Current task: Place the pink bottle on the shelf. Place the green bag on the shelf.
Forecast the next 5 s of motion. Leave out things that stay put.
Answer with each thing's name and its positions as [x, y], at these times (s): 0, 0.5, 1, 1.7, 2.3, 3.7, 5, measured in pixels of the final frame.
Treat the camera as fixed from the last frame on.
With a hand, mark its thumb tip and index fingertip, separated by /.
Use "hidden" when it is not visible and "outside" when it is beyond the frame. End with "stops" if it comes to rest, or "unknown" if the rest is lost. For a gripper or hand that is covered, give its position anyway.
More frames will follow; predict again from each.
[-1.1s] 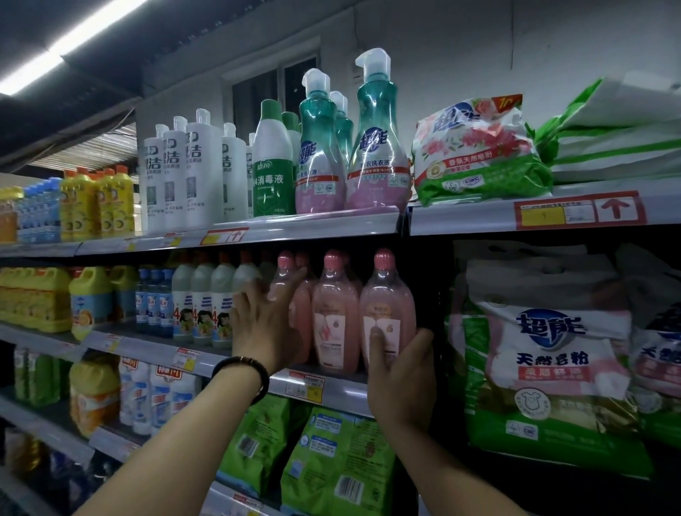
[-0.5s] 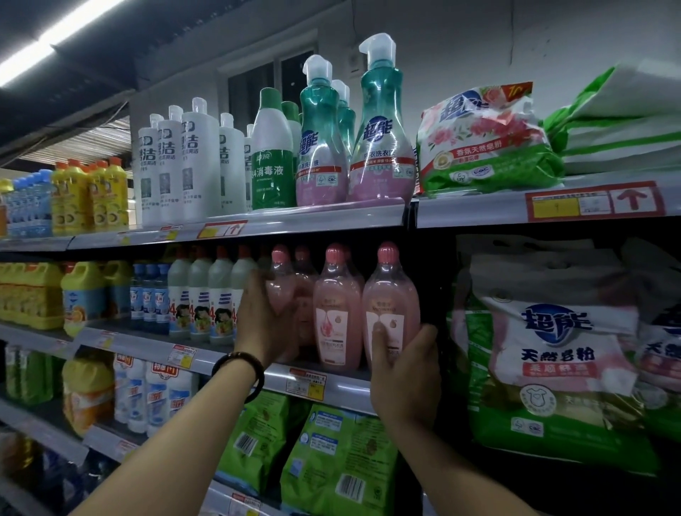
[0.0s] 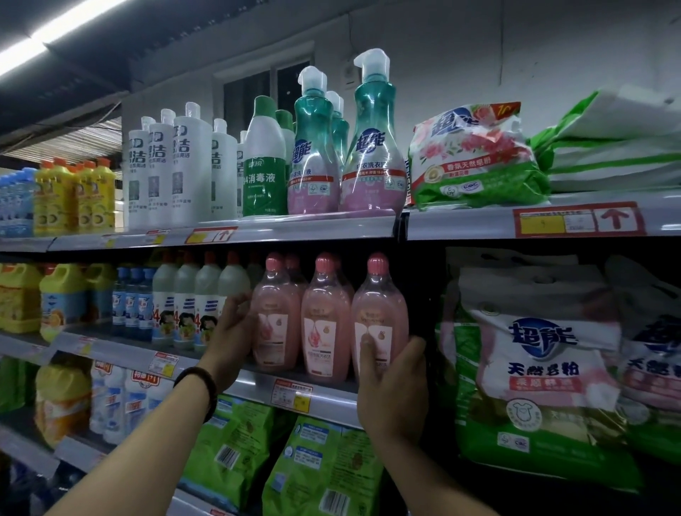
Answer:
green soap powder bag: [325, 471] [325, 471] [325, 471] [325, 471] [329, 472] outside [328, 481]
left hand: [259, 312]/[258, 298] [258, 307]/[267, 299] [259, 308]/[266, 297] outside/[320, 500] outside/[338, 499] outside outside/[276, 495]
right hand: [369, 336]/[398, 348] [370, 337]/[398, 349] [369, 336]/[396, 346] outside [343, 513]/outside outside [353, 444]/[373, 443]

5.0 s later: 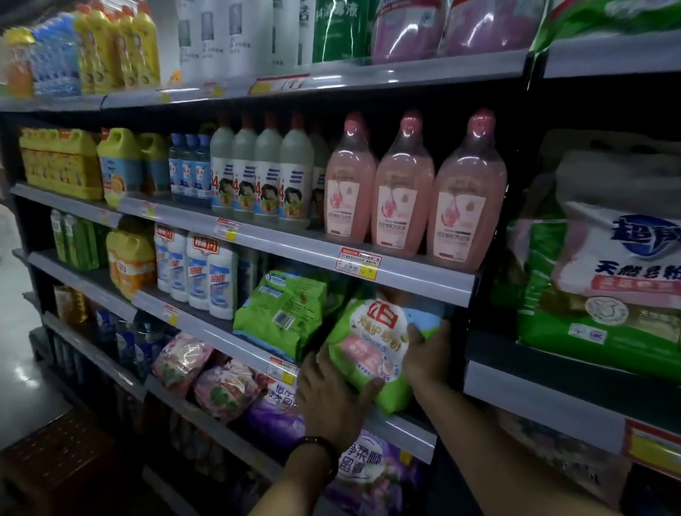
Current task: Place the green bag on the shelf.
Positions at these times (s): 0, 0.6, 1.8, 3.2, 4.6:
green soap powder bag: [381, 347] [383, 338] [389, 334] [393, 341] [393, 341]
green soap powder bag: [282, 312] [282, 312] [285, 304] [251, 407] [287, 305]
left hand: [384, 375]/[330, 353] [388, 385]/[354, 347] [307, 335]/[301, 307] [175, 407]/[186, 392] [295, 347]/[282, 307]
right hand: [406, 322]/[424, 324] [393, 362]/[418, 334] [338, 373]/[346, 351] [293, 432]/[291, 409] [289, 334]/[316, 317]

